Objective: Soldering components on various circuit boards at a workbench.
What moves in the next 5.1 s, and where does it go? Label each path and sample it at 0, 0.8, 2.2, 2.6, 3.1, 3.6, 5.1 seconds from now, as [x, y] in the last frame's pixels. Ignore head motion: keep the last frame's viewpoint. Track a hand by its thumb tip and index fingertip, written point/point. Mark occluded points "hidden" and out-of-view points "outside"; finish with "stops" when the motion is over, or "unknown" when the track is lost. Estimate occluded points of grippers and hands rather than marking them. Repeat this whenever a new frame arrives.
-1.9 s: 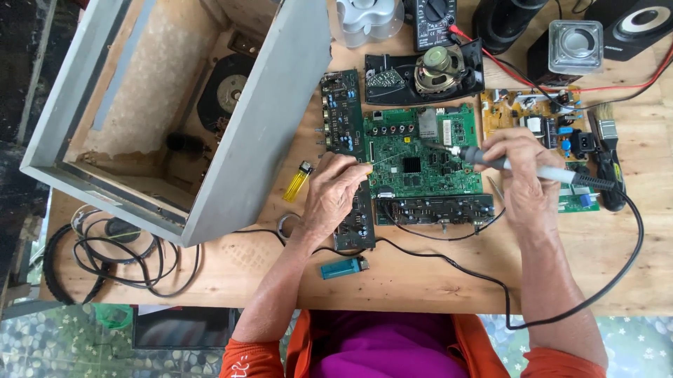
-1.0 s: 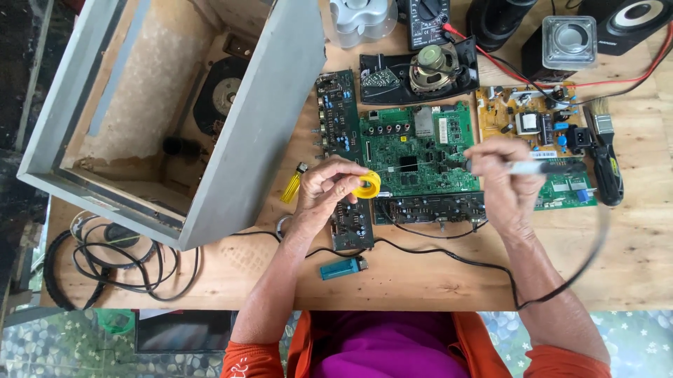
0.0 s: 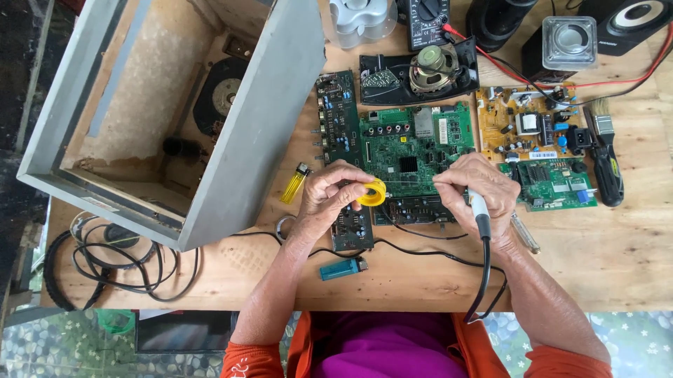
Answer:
white and grey soldering iron: [478, 206] [537, 173] [511, 160] [500, 155] [498, 159] [482, 165] [500, 161]
yellow spool of solder wire: [370, 192] [357, 185] [356, 178] [358, 177] [356, 179] [357, 180] [370, 183]
left hand: [367, 188]/[372, 178] [355, 181]/[360, 173] [351, 172]/[359, 169] [354, 175]/[362, 174] [353, 175]/[361, 175] [355, 176]/[364, 177] [372, 184]/[379, 183]
right hand: [435, 178]/[436, 178] [515, 167]/[503, 182] [462, 158]/[463, 149] [452, 152]/[451, 147] [448, 156]/[447, 150] [436, 161]/[437, 153] [451, 162]/[451, 157]

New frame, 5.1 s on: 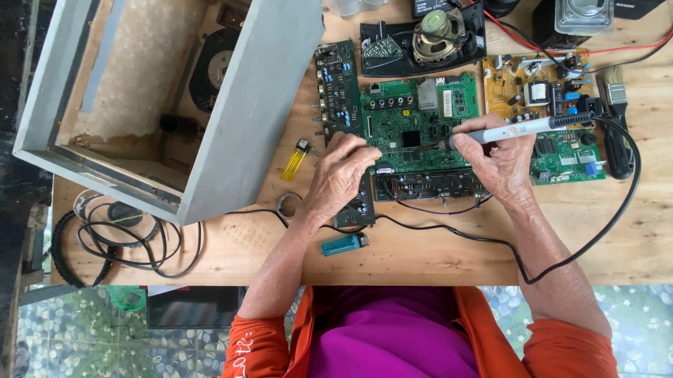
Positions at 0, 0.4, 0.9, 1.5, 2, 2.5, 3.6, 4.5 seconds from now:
white and grey soldering iron: [507, 131] [501, 135] [501, 135] [500, 136] [497, 135] [496, 135] [492, 138] [488, 141]
right hand: [455, 133]/[456, 128] [453, 135]/[456, 128] [452, 135]/[455, 128] [451, 137]/[454, 129] [451, 133]/[453, 126] [450, 134]/[454, 127] [447, 136]/[449, 128] [441, 140]/[444, 130]

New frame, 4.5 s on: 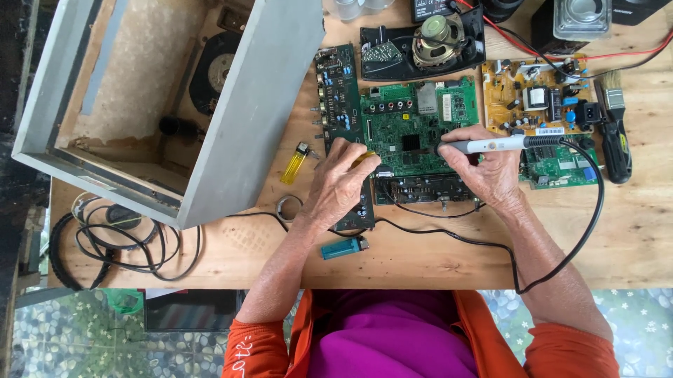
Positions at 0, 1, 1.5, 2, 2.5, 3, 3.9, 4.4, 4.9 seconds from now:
white and grey soldering iron: [488, 145] [482, 149] [484, 148] [488, 146] [456, 164] [443, 167] stops
yellow spool of solder wire: [364, 158] [360, 156] [360, 156] [354, 153] [316, 179] [315, 183] stops
left hand: [366, 162]/[375, 165] [363, 160]/[373, 163] [362, 160]/[372, 160] [358, 158]/[368, 159] [321, 186]/[331, 182] [320, 191]/[328, 188] stops
right hand: [440, 143]/[443, 134] [433, 149]/[438, 136] [437, 149]/[439, 138] [441, 146]/[443, 138] [412, 172]/[411, 154] [403, 175]/[403, 157] stops

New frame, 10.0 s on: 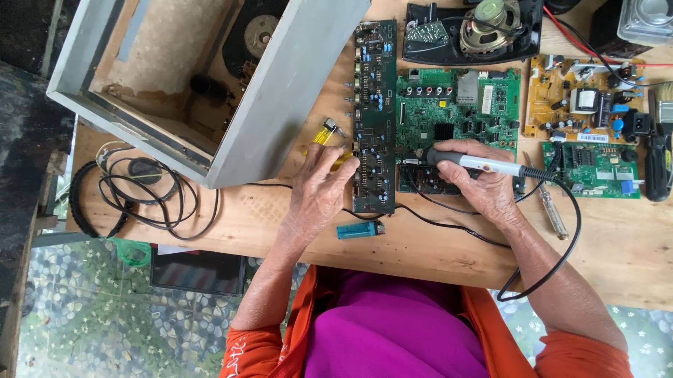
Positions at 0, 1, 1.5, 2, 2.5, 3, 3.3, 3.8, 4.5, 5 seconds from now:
right hand: [437, 161]/[438, 146] [436, 162]/[436, 148] [437, 162]/[437, 148] [436, 162]/[436, 148] [436, 162]/[436, 148] [438, 162]/[438, 148] [437, 162]/[437, 148] [437, 161]/[437, 147] [439, 159]/[439, 145] [449, 156]/[449, 137]

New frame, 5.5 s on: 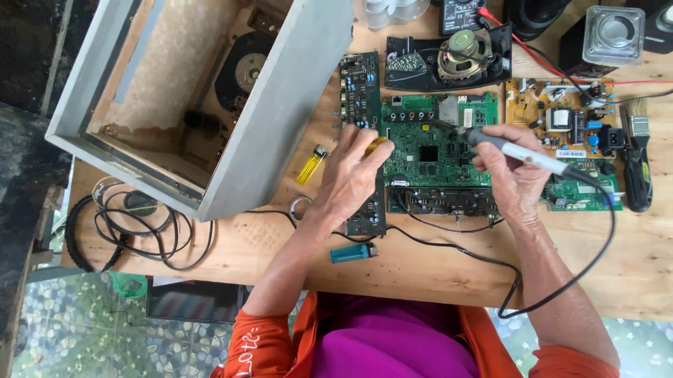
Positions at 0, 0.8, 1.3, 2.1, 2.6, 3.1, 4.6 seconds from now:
white and grey soldering iron: [515, 151] [485, 156] stops
right hand: [485, 143]/[490, 130] [460, 150]/[463, 135] [461, 148]/[463, 134] [459, 149]/[461, 134] [460, 148]/[462, 134] [459, 148]/[461, 134] [455, 151]/[457, 135]

